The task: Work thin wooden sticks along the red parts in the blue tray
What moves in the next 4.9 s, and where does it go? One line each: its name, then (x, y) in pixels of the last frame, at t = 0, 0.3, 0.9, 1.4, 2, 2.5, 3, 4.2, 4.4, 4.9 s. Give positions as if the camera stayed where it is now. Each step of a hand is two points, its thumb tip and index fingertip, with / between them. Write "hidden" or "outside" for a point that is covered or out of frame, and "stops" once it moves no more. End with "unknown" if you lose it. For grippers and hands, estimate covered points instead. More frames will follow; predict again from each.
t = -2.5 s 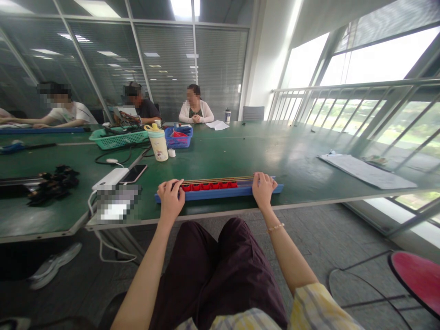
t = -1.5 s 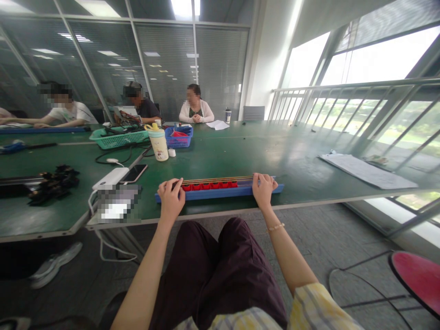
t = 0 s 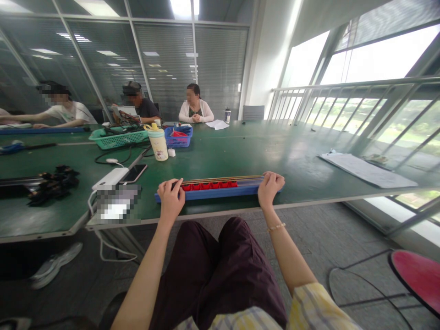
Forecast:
thin wooden stick: (226, 177) (231, 178) (235, 173) (235, 172) (228, 175) (229, 171) (226, 174) stops
right hand: (269, 175)/(263, 175) (273, 175)/(267, 176) (277, 177)/(270, 177) (271, 174)/(266, 177) (263, 170)/(259, 171) (261, 168)/(257, 165) (260, 176)/(252, 176) (254, 170)/(251, 172) (250, 176)/(252, 180) (250, 177)/(253, 181)

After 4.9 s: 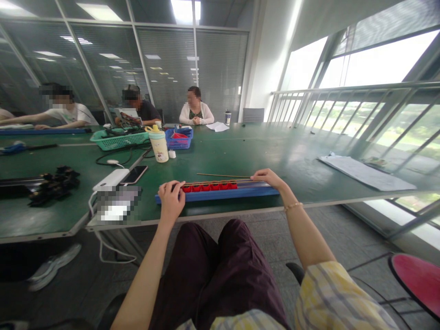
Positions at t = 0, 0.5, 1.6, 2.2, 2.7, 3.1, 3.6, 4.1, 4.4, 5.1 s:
thin wooden stick: (218, 181) (221, 179) (232, 176) (238, 174) (237, 169) (234, 173) (229, 175) stops
right hand: (251, 179)/(254, 182) (253, 174)/(259, 179) (264, 165)/(269, 175) (271, 163)/(271, 173) (273, 162)/(272, 173) (267, 163)/(267, 173) (255, 172)/(258, 175) (260, 177)/(256, 176) stops

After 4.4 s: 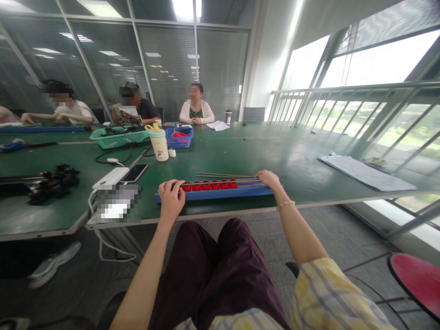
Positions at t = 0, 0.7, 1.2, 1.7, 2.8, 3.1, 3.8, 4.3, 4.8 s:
thin wooden stick: (218, 182) (218, 182) (218, 182) (218, 182) (217, 181) (219, 180) (232, 176) (234, 170) (231, 173)
right hand: (259, 177)/(254, 179) (260, 177)/(254, 178) (260, 177)/(253, 178) (261, 174)/(255, 175) (251, 179)/(256, 184) (253, 173)/(260, 180) (266, 164)/(270, 173) (270, 163)/(270, 173) (262, 166)/(263, 173)

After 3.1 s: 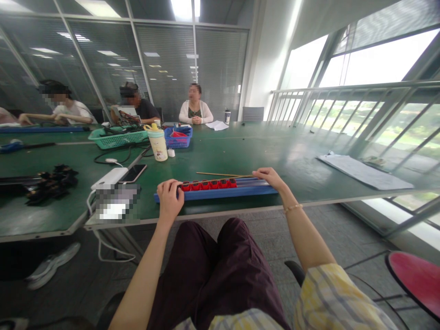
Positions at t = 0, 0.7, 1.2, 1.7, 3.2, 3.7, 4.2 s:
thin wooden stick: (219, 180) (232, 175) (234, 170) (231, 172) (226, 175) (226, 175) hidden
right hand: (253, 173)/(259, 180) (265, 163)/(269, 173) (269, 163)/(270, 173) (262, 165)/(263, 173) (249, 176)/(252, 174) (249, 177)/(253, 177) unknown

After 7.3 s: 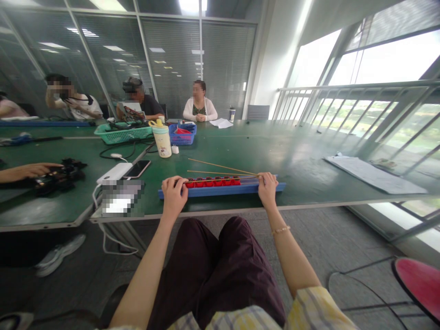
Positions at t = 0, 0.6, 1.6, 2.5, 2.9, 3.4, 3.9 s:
thin wooden stick: (225, 167) (225, 164) (234, 157) (225, 170) (232, 157) (224, 172) (223, 175)
thin wooden stick: (223, 173) (224, 171) (231, 164) (224, 176) stops

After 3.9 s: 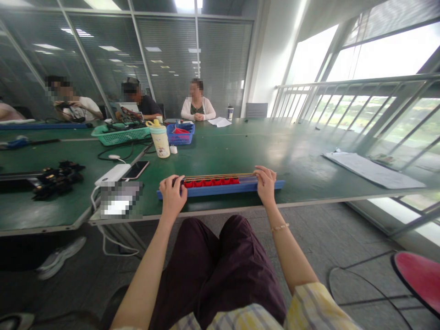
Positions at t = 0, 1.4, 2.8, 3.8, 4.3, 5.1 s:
right hand: (259, 174)/(252, 175) (258, 172)/(259, 171) stops

